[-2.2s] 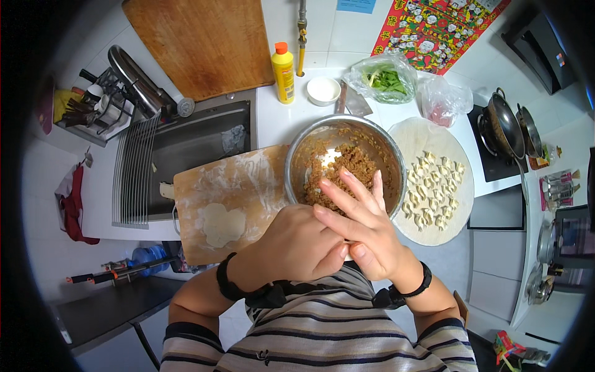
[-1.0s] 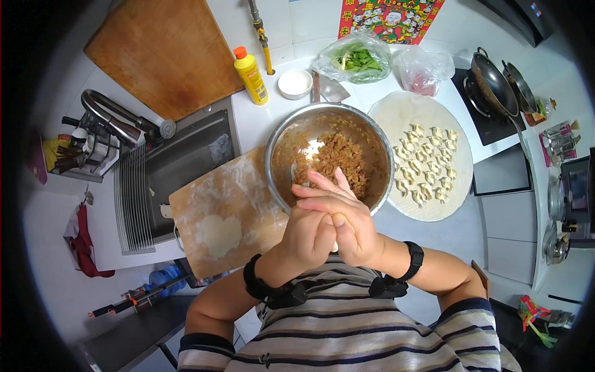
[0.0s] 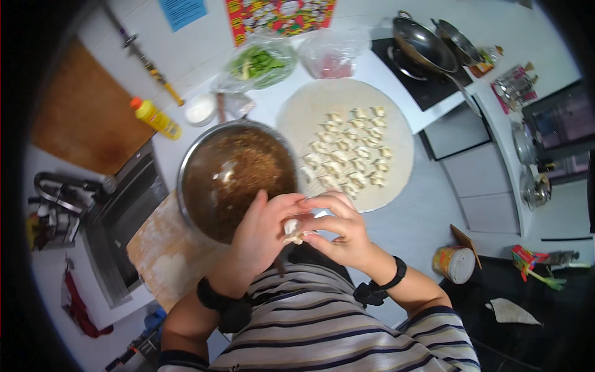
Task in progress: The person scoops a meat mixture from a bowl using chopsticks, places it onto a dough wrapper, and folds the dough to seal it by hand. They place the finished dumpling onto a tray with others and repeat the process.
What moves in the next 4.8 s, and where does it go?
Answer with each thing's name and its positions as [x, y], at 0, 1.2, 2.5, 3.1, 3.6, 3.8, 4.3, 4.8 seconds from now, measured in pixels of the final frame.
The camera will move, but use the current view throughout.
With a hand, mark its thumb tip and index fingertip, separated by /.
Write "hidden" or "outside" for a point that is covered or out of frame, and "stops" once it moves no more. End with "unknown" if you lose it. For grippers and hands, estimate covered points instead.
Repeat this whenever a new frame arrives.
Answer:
folded dumpling: [294, 232] [388, 142] stops
dumpling dough wrapper: hidden hidden [174, 238] [206, 253] [202, 251] [213, 236] [213, 231] [211, 261]
brown wooden chopsticks: [280, 260] [280, 260] [276, 201] [252, 206] [281, 208] [259, 234] [253, 255] [277, 235]
left hand: [261, 189]/[303, 198] [147, 274]/[144, 268] [156, 240]/[166, 230] [198, 256]/[203, 244] [190, 246]/[199, 238] [198, 229]/[210, 219] [193, 225]/[208, 214] [195, 256]/[207, 249]
right hand: [308, 238]/[305, 230] [401, 137]/[405, 125] [268, 197]/[273, 196] [246, 202]/[247, 206] [290, 193]/[279, 202] [278, 228]/[268, 227] [268, 271]/[262, 258] [264, 229]/[266, 230]

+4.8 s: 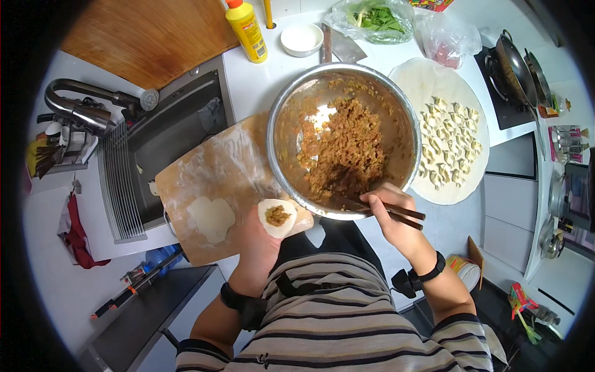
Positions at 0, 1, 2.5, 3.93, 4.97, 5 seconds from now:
dumpling dough wrapper: [277, 217] [304, 213] [305, 216] [297, 213] [290, 216] [291, 213]
brown wooden chopsticks: [383, 208] [362, 242] [374, 240] [373, 209] [382, 215] [380, 212]
left hand: [258, 207]/[274, 201] [289, 200]/[307, 192] [286, 199]/[310, 197] [282, 202]/[300, 195] [271, 203]/[294, 196] [272, 202]/[294, 194]
right hand: [371, 198]/[367, 199] [381, 271]/[374, 260] [384, 261]/[375, 254] [360, 203]/[356, 199] [373, 223]/[371, 207] [370, 221]/[368, 204]

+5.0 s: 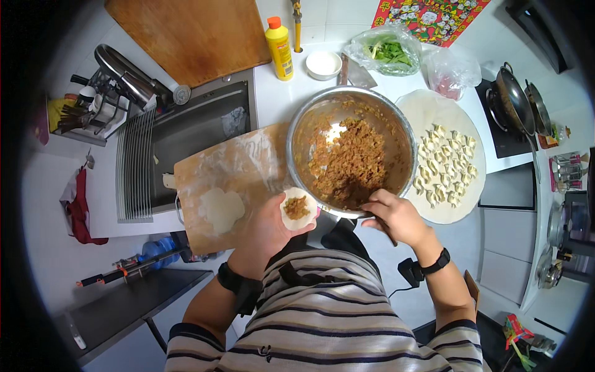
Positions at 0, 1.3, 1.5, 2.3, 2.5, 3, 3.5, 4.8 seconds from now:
dumpling dough wrapper: [297, 208] [345, 182] [347, 188] [344, 204] [340, 195] [351, 204] [358, 211] [367, 226]
brown wooden chopsticks: [377, 218] [381, 229] stops
left hand: [282, 196]/[302, 193] [346, 174]/[359, 166] [342, 176]/[356, 167] [357, 212]/[342, 146] [350, 208]/[346, 176] [350, 219]/[356, 189] [385, 226]/[385, 204] [367, 199]/[369, 208]
right hand: [368, 224]/[367, 208] [354, 195]/[360, 187] [355, 190]/[362, 183] [357, 202]/[358, 193] [355, 199]/[359, 185] [344, 215]/[338, 162] [391, 210]/[344, 175] [379, 197]/[345, 176]

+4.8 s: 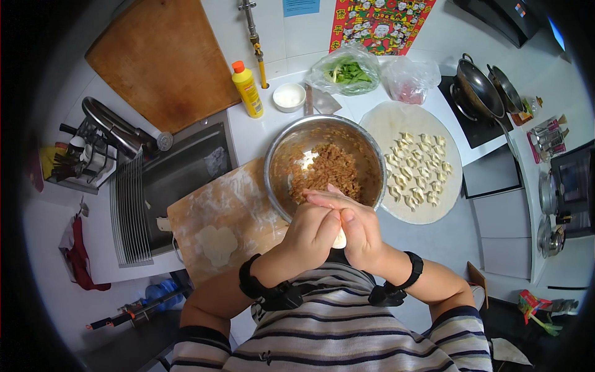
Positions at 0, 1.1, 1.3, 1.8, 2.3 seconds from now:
dumpling dough wrapper: [339, 238] [400, 206] [427, 184] [444, 157] [447, 158]
left hand: [338, 215]/[342, 223] [397, 208]/[408, 190] [389, 207]/[393, 188] [313, 212]/[316, 199] [188, 269]/[185, 262]
right hand: [345, 212]/[315, 199] [402, 213]/[402, 205] [432, 186]/[431, 183] [447, 158]/[447, 158] [458, 152]/[458, 144]

